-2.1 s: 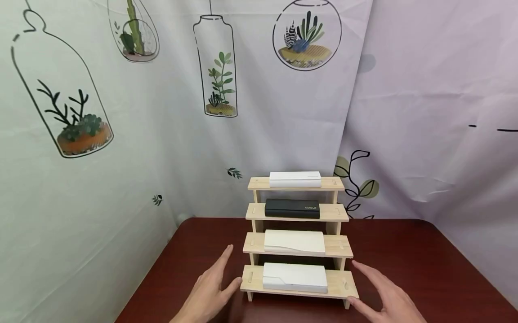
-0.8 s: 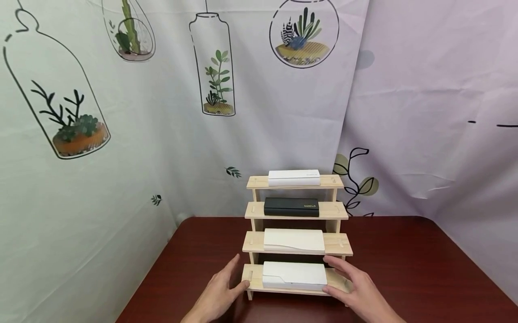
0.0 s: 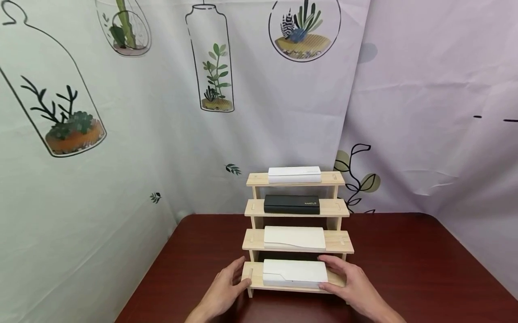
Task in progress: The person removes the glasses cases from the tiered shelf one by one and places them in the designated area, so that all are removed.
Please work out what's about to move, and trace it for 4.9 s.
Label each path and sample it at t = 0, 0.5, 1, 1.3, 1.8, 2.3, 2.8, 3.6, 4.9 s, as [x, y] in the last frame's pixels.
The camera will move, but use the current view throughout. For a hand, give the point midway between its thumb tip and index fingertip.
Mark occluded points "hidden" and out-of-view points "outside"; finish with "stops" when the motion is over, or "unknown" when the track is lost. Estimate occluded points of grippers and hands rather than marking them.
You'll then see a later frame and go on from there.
white glasses case: [295, 273] [295, 273] [295, 273] [295, 272] [295, 273] [298, 272] [304, 274] [331, 265] [393, 243]
right hand: [316, 276] [316, 276] [316, 276] [316, 275] [317, 276] [319, 274] [327, 275] [357, 267] [427, 250]

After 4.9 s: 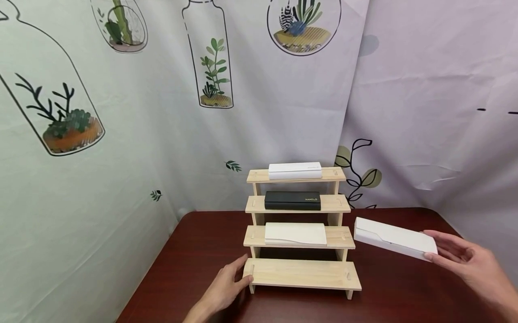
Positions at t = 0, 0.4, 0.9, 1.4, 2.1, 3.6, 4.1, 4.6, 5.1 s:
white glasses case: [394, 239] [394, 238] [385, 238] [379, 238] stops
right hand: [429, 246] [425, 244] [410, 243] [402, 244] [399, 238] [396, 216] [364, 216] [345, 222] [330, 230]

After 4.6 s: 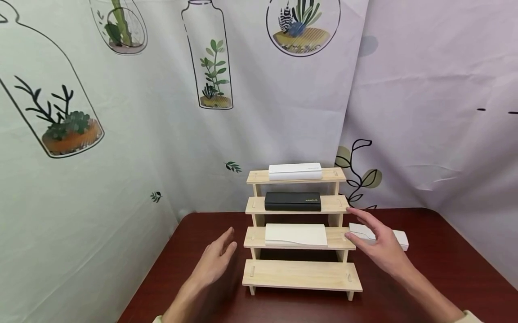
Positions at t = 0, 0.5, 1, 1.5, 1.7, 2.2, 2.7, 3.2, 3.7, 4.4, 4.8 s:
cream glasses case: [296, 235] [296, 235] [296, 235] [296, 235] [296, 235] [296, 235] [296, 235] [295, 235] [298, 234] [316, 233] [332, 233]
left hand: [231, 237] [237, 233] [242, 233] [245, 233] unknown
right hand: [345, 223] [331, 230] [321, 235] [318, 235] [317, 235] [315, 235] [315, 237] [315, 238] [319, 238] [339, 239] [357, 239]

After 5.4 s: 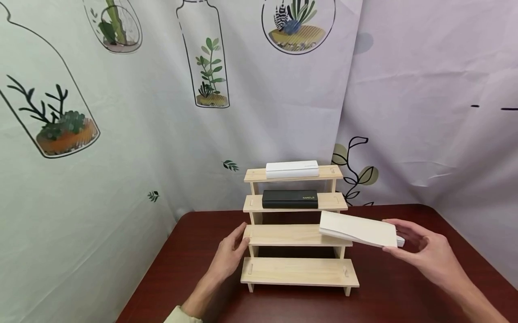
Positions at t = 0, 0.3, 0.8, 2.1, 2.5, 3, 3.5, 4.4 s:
cream glasses case: [358, 230] [374, 232] [392, 237] [381, 249] [381, 251] [380, 251] [380, 252] [375, 256]
right hand: [386, 237] [404, 240] [421, 245] [406, 256] [407, 257] [407, 258] [409, 257] [405, 227]

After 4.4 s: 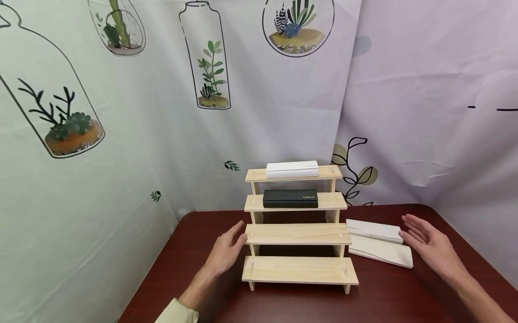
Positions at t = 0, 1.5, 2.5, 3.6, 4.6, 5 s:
left hand: [240, 229] [241, 203] unknown
right hand: [404, 226] [331, 202] [312, 195] [309, 197] [309, 203] [313, 205]

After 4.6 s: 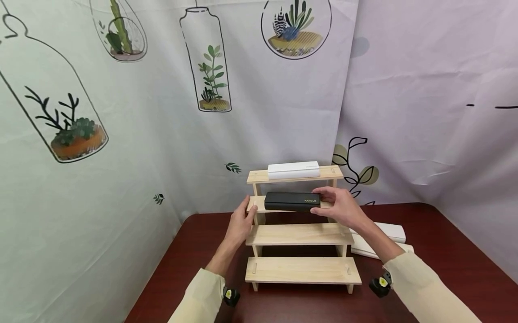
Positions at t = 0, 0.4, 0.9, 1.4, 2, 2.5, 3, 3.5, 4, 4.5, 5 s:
black glasses case: [292, 201] [297, 203] [302, 205] [311, 205] [331, 211] [361, 219] [387, 229] [400, 242] [390, 263] stops
right hand: [310, 204] [314, 205] [322, 207] [331, 208] [353, 214] [386, 223] [415, 234] [426, 249] [417, 265] [413, 270] [411, 271]

